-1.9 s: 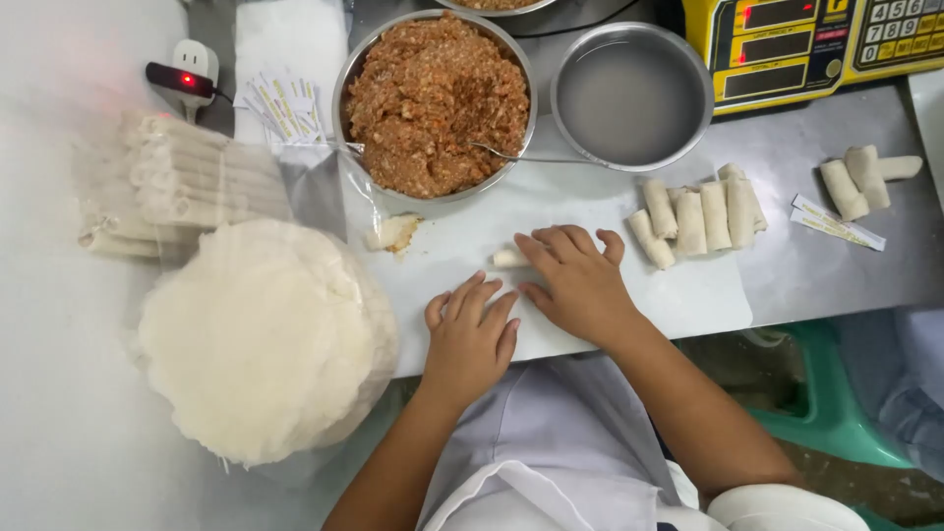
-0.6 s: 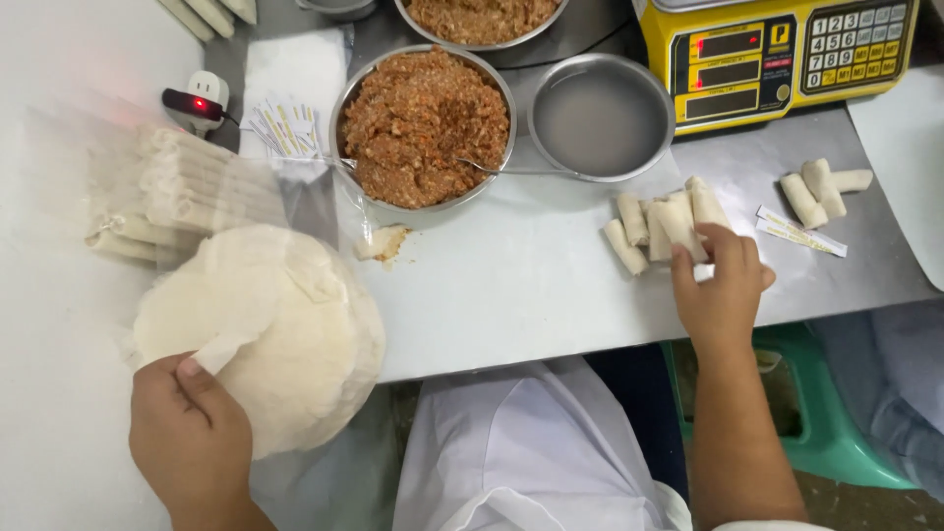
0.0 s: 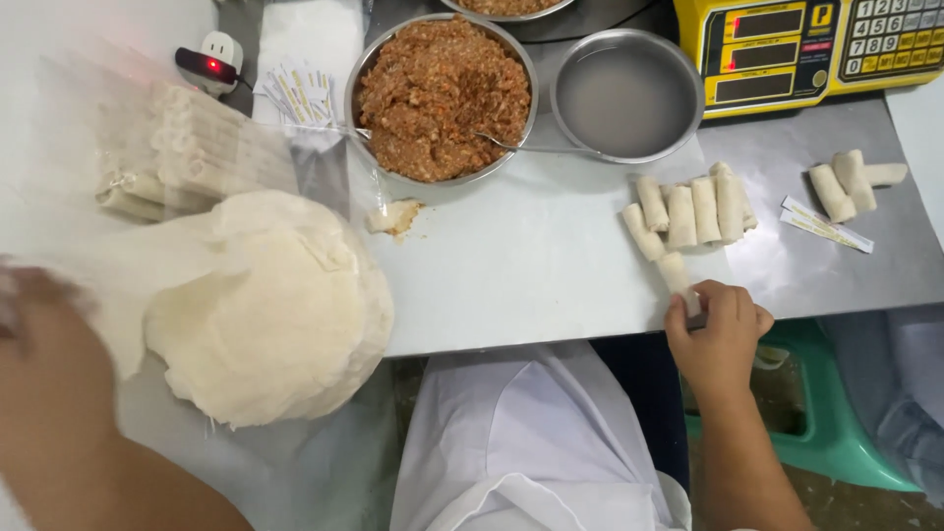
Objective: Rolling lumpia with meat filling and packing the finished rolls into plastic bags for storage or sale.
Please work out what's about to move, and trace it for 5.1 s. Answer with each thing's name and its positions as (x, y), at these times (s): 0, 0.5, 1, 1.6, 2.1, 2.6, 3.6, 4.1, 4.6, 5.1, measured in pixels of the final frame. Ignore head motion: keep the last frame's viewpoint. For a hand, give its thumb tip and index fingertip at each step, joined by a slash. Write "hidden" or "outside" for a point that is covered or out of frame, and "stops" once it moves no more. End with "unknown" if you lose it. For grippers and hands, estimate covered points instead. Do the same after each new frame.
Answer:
lumpia wrapper: (292, 265) (361, 253) (592, 326) (567, 342) (542, 325) (575, 335) (527, 279) (525, 258) (523, 277) (527, 286)
right hand: (680, 302)/(695, 294) (659, 312)/(687, 287) (673, 315)/(667, 300) (546, 362)/(549, 309) (620, 351)/(618, 322) (609, 332)/(606, 327) (582, 261)/(586, 246) (624, 159)/(625, 133) (527, 239)/(523, 202) (490, 244)/(485, 211)

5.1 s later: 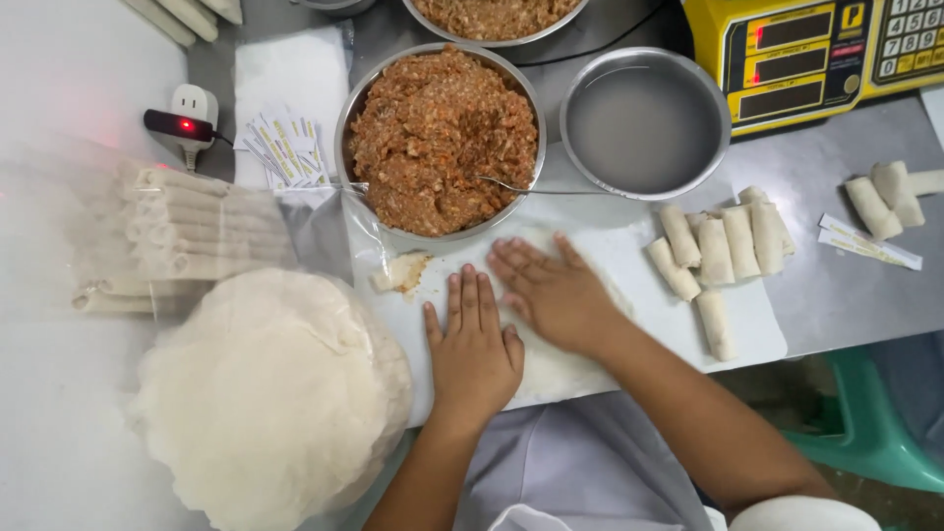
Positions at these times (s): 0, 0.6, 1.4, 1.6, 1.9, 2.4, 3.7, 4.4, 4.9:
lumpia wrapper: (549, 336) (548, 338) (535, 314) stops
metal fork: (549, 192) (549, 192) (526, 196) (537, 152) (525, 173) (543, 169) (642, 340) (625, 336) (639, 347)
portion of meat filling: hidden hidden hidden hidden hidden (472, 183) (553, 360) stops
left hand: (507, 333)/(483, 280) (507, 333)/(481, 279) (563, 406)/(563, 398) (537, 396)/(552, 400) (562, 383)/(548, 394) (530, 377)/(543, 395) (536, 372)/(539, 406) (518, 375)/(537, 406) (517, 377)/(531, 399)
right hand: (505, 294)/(495, 255) (505, 291)/(495, 250) (561, 205)/(542, 194) (604, 164)/(575, 166) (566, 171)/(561, 184) (552, 160)/(564, 179) (654, 343)/(672, 343) (639, 338)/(663, 347) (653, 346)/(677, 351)

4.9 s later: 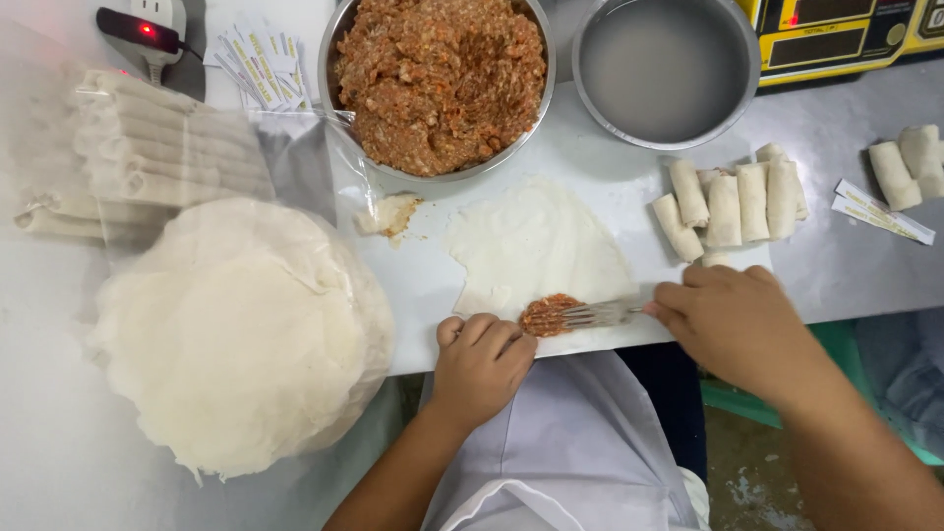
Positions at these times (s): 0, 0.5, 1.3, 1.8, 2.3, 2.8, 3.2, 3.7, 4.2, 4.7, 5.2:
metal fork: (637, 310) (600, 311) (548, 147) stops
portion of meat filling: (550, 314) (547, 314) (558, 315) (551, 305) (544, 295) (537, 286) stops
left hand: (509, 332)/(523, 356) (499, 334)/(523, 357) (526, 332)/(522, 330) (547, 303)/(535, 270) (544, 322)/(538, 300) (518, 297)/(508, 288) (499, 317)/(504, 289) (498, 328)/(508, 289) (521, 323)/(515, 286) (476, 311)/(493, 287) (522, 283)/(533, 272)
right hand: (652, 309)/(676, 316) (614, 308)/(641, 313) (545, 197)/(525, 183) (562, 295)/(546, 267) (563, 320)/(552, 306) (564, 279)/(562, 249) (606, 299)/(589, 269) (613, 299)/(586, 273) (595, 307)/(579, 266) (626, 298)/(592, 268) (586, 311)/(554, 280)

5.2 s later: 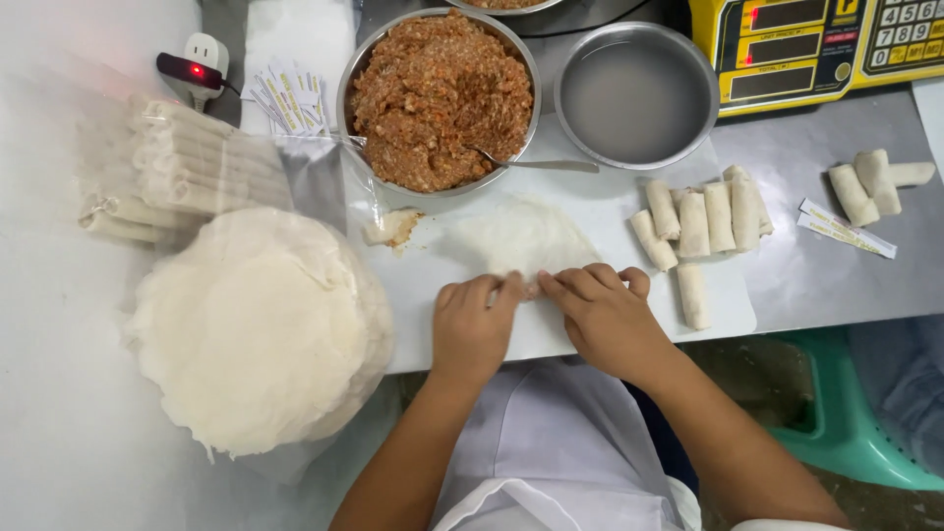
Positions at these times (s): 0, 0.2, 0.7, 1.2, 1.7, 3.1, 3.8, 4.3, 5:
lumpia wrapper: (524, 251) (537, 245) (530, 271) (538, 265) (540, 250) (525, 253) (526, 251) (523, 245) (522, 240)
left hand: (512, 284)/(522, 275) (533, 296)/(552, 279) (529, 306)/(535, 294) (528, 308)/(544, 289) (530, 308)/(556, 286) (532, 310)/(539, 297) (527, 309)/(530, 292) (515, 282)/(515, 275) (516, 278)/(518, 263)
right hand: (572, 314)/(544, 286) (574, 314)/(549, 292) (499, 258)/(481, 226) (518, 224)/(512, 194) (599, 295)/(582, 279) (527, 239)/(516, 200) (553, 311)/(545, 289) (546, 274)/(536, 273) (539, 272)/(535, 254)

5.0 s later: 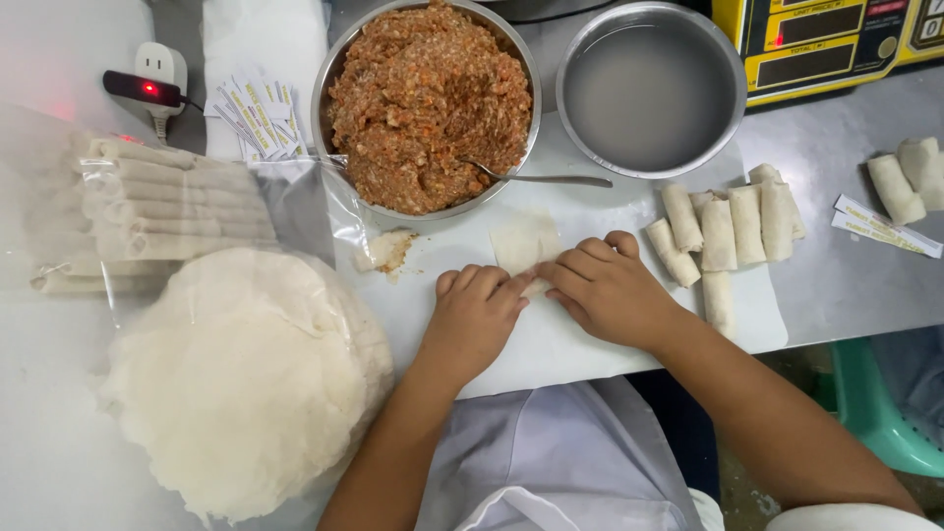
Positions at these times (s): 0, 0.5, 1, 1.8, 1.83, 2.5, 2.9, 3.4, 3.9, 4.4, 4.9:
lumpia wrapper: (528, 257) (533, 253) (527, 255) (525, 237) (524, 234) (510, 209) (510, 213) (549, 280) (596, 368) (621, 414) (625, 404)
left hand: (524, 300)/(525, 282) (512, 272)/(524, 260) (514, 272)/(514, 251) (508, 253)/(518, 243) (513, 260)/(524, 249) (528, 256)/(501, 201) (523, 249)/(503, 198) (551, 296)/(546, 254) (611, 388)/(615, 365) (632, 433)/(635, 418) (632, 426)/(640, 402)
right hand: (549, 291)/(543, 272) (553, 259)/(550, 255) (541, 265)/(542, 245) (535, 237)/(538, 234) (534, 235)/(537, 233) (549, 228)/(515, 196) (541, 232)/(517, 198) (601, 326)/(582, 309) (641, 377)/(625, 375) (659, 418)/(635, 420) (685, 372)/(677, 357)

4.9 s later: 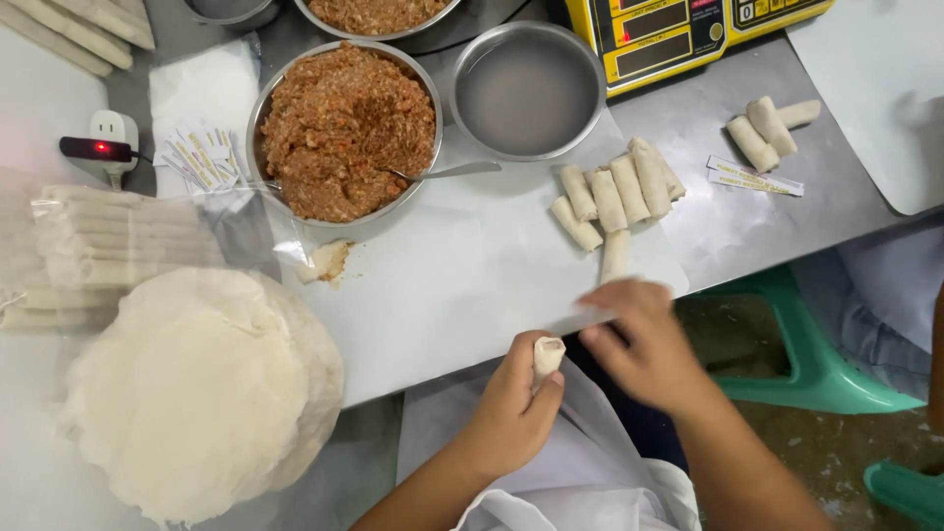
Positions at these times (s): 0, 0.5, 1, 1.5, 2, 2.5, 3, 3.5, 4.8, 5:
finished lumpia roll: (615, 257) (624, 265) (591, 225) outside outside outside outside hidden hidden hidden
lumpia wrapper: (547, 357) (533, 313) (566, 234) outside outside outside outside hidden hidden hidden
bunch of lumpia rolls: (615, 195) (615, 195) (615, 195) (615, 195) (613, 204) (625, 217) outside outside outside outside
left hand: (554, 373)/(561, 353) (545, 312)/(547, 290) (542, 252)/(546, 212) (532, 268)/(540, 264) (590, 230)/(564, 210) (621, 224)/(583, 199) outside outside outside outside
right hand: (594, 318)/(587, 308) (626, 283)/(620, 259) (573, 254)/(585, 195) outside (638, 173)/(647, 161) (638, 223)/(664, 170) outside outside outside outside

